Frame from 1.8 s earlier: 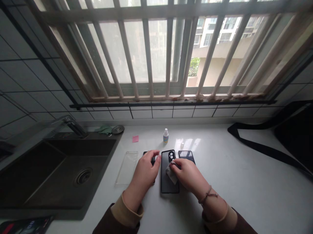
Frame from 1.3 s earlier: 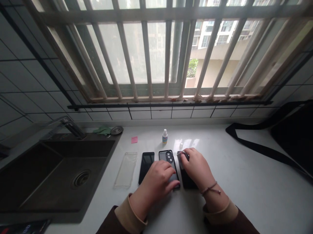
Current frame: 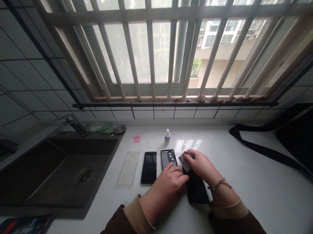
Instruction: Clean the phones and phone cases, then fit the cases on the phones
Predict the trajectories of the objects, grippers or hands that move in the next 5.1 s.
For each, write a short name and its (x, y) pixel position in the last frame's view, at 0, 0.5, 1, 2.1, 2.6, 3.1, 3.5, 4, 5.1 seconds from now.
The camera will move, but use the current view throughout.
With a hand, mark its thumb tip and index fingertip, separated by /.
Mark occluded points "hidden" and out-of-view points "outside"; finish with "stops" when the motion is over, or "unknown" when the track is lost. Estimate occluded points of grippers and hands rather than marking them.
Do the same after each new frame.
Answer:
grey cleaning cloth: (184, 162) (181, 155) (189, 148) (174, 181) (167, 158) (181, 176) (167, 159) (175, 182) (179, 177)
large phone with grey back and barcode sticker: (196, 183) (182, 179) (177, 175) (158, 166) (166, 172) (165, 174) (165, 175) (155, 163) (149, 158)
left hand: (186, 187)/(190, 181) (184, 172)/(181, 159) (166, 157)/(181, 159) (151, 151)/(168, 153) (161, 155)/(174, 157) unknown
right hand: (183, 153)/(184, 158) (183, 147)/(181, 153) (196, 141)/(192, 143) (175, 166)/(167, 168) (174, 164)/(166, 159) (181, 161)/(173, 169) (172, 164)/(163, 160) (177, 166)/(168, 174) (178, 161)/(170, 168)

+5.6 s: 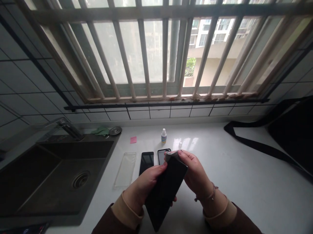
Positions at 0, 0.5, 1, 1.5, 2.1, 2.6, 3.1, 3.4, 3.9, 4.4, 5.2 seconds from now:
grey cleaning cloth: (172, 155) (176, 154) (165, 177) (178, 150) (178, 158) (177, 151) (165, 156) (162, 179) (165, 166) (161, 170) (166, 156)
large phone with grey back and barcode sticker: (166, 190) (158, 175) (148, 160) (159, 175) (156, 169) (165, 182) (160, 174) (151, 163) (139, 159) (137, 159) (165, 180)
left hand: (167, 161)/(175, 175) (158, 154)/(167, 160) (140, 150)/(151, 146) (157, 155)/(175, 173) (152, 151)/(171, 160) (171, 163)/(175, 167) (163, 157)/(167, 158) (150, 151)/(155, 153) (122, 150)/(138, 141) (119, 155)/(136, 142) (161, 156)/(178, 163)
right hand: (178, 150)/(169, 154) (179, 153)/(171, 150) (168, 178)/(158, 177) (182, 148)/(175, 147) (182, 151)/(174, 152) (183, 148)/(174, 147) (172, 165)/(164, 155) (166, 182)/(154, 176) (170, 170)/(161, 162) (165, 175)/(156, 167) (173, 162)/(165, 151)

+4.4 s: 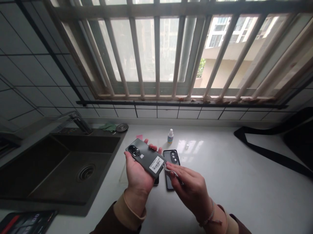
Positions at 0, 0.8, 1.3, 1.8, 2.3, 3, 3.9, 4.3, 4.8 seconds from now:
grey cleaning cloth: (169, 170) (178, 155) (167, 204) (178, 156) (180, 206) (179, 179) (196, 166) (194, 167) (192, 164)
large phone with grey back and barcode sticker: (145, 157) (176, 179) (162, 164) (172, 180) (158, 164) (172, 172) (195, 166) (193, 170) (193, 170)
left hand: (127, 151)/(144, 140) (169, 156)/(186, 164) (151, 146)/(167, 150) (167, 154)/(182, 162) (149, 147)/(164, 149) (167, 153)/(169, 154) (177, 194)/(175, 187) (175, 192)/(173, 191) (175, 191)/(174, 191)
right hand: (173, 176)/(165, 167) (182, 163)/(174, 151) (170, 201)/(159, 208) (182, 163)/(175, 155) (177, 199)/(174, 215) (173, 166)/(172, 175) (192, 157)/(196, 165) (192, 158)/(195, 167) (191, 160)/(191, 166)

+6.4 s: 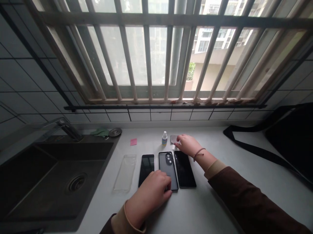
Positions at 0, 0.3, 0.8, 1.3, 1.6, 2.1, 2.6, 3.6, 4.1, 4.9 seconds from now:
clear phone case: (125, 173) (125, 173) (125, 173) (125, 173) (125, 173) (125, 173) (125, 173) (125, 173) (125, 173) (125, 166)
small white spray bottle: (164, 138) (164, 138) (165, 138) (162, 164) (164, 162) (167, 165) (167, 161) (156, 138) (160, 137) (160, 137)
small clear bottle cap: (179, 144) (179, 143) (176, 149) (171, 159) (176, 154) (174, 157) (171, 150) (156, 132) stops
left hand: (171, 193)/(169, 193) (175, 200)/(170, 191) (175, 187)/(170, 185) (168, 165)/(160, 154) (170, 167)/(163, 162) (172, 170)/(166, 167) (170, 165)/(167, 162) (163, 168)/(162, 167) (136, 158)/(131, 156) (132, 158)/(117, 154)
right hand: (176, 143)/(178, 141) (177, 141)/(177, 141) (164, 133)/(165, 134) (169, 156)/(169, 157) (177, 154)/(177, 154) (175, 159)/(174, 155) (169, 165)/(171, 145) (157, 141)/(156, 136) (158, 152)/(160, 149) (141, 179)/(147, 162)

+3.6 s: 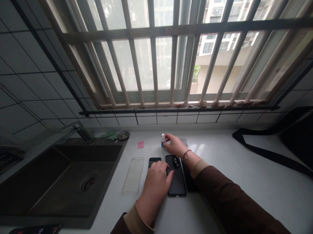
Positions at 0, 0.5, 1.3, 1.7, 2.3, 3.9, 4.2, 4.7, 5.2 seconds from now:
small black phone: (154, 162) (154, 162) (156, 170) (159, 170) (180, 163) (174, 155) (174, 155) (175, 156) (159, 173)
clear phone case: (133, 175) (133, 175) (134, 165) (138, 163) (163, 166) (171, 155) (171, 155) (173, 156) (158, 173)
left hand: (170, 171)/(169, 170) (145, 160)/(140, 158) (140, 160)/(126, 156) (142, 148)/(131, 149) (162, 155)/(160, 152) (172, 163)/(170, 162) (173, 163)/(172, 161) (173, 163)/(172, 162) (163, 161)/(149, 152)
right hand: (164, 143)/(163, 139) (165, 155)/(167, 152) (149, 181)/(154, 164) (155, 176)/(162, 160) (172, 175)/(173, 161) (176, 162)/(171, 168) (176, 161)/(172, 168) (179, 159)/(176, 171) (164, 179)/(166, 187)

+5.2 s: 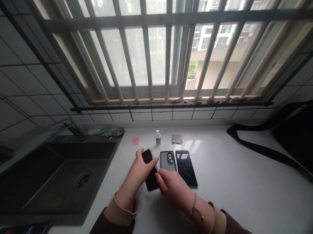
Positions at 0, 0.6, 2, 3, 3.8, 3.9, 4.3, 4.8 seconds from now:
large phone with grey back and barcode sticker: (186, 168) (186, 168) (184, 163) (172, 171) (172, 176) (169, 175) (153, 155) (155, 155)
small black phone: (150, 170) (147, 172) (142, 169) stops
clear phone case: (150, 170) (147, 172) (142, 169) (142, 169) (142, 169) (142, 169) hidden hidden
black-rimmed phone case: (168, 165) (168, 165) (167, 172) (171, 169) (172, 176) (169, 175) (153, 155) (155, 155)
left hand: (157, 158)/(143, 149) (150, 161)/(142, 156) (158, 166)/(159, 168) (173, 165)/(170, 161) (170, 161)/(172, 165) (168, 159)/(170, 162) (148, 149)/(150, 153) (149, 149)/(153, 151)
right hand: (157, 176)/(159, 183) (168, 167)/(170, 171) (179, 162)/(186, 150) (174, 157)/(176, 152) (178, 149)/(176, 157) (178, 149)/(174, 157) (166, 160)/(160, 178) (166, 158)/(167, 179)

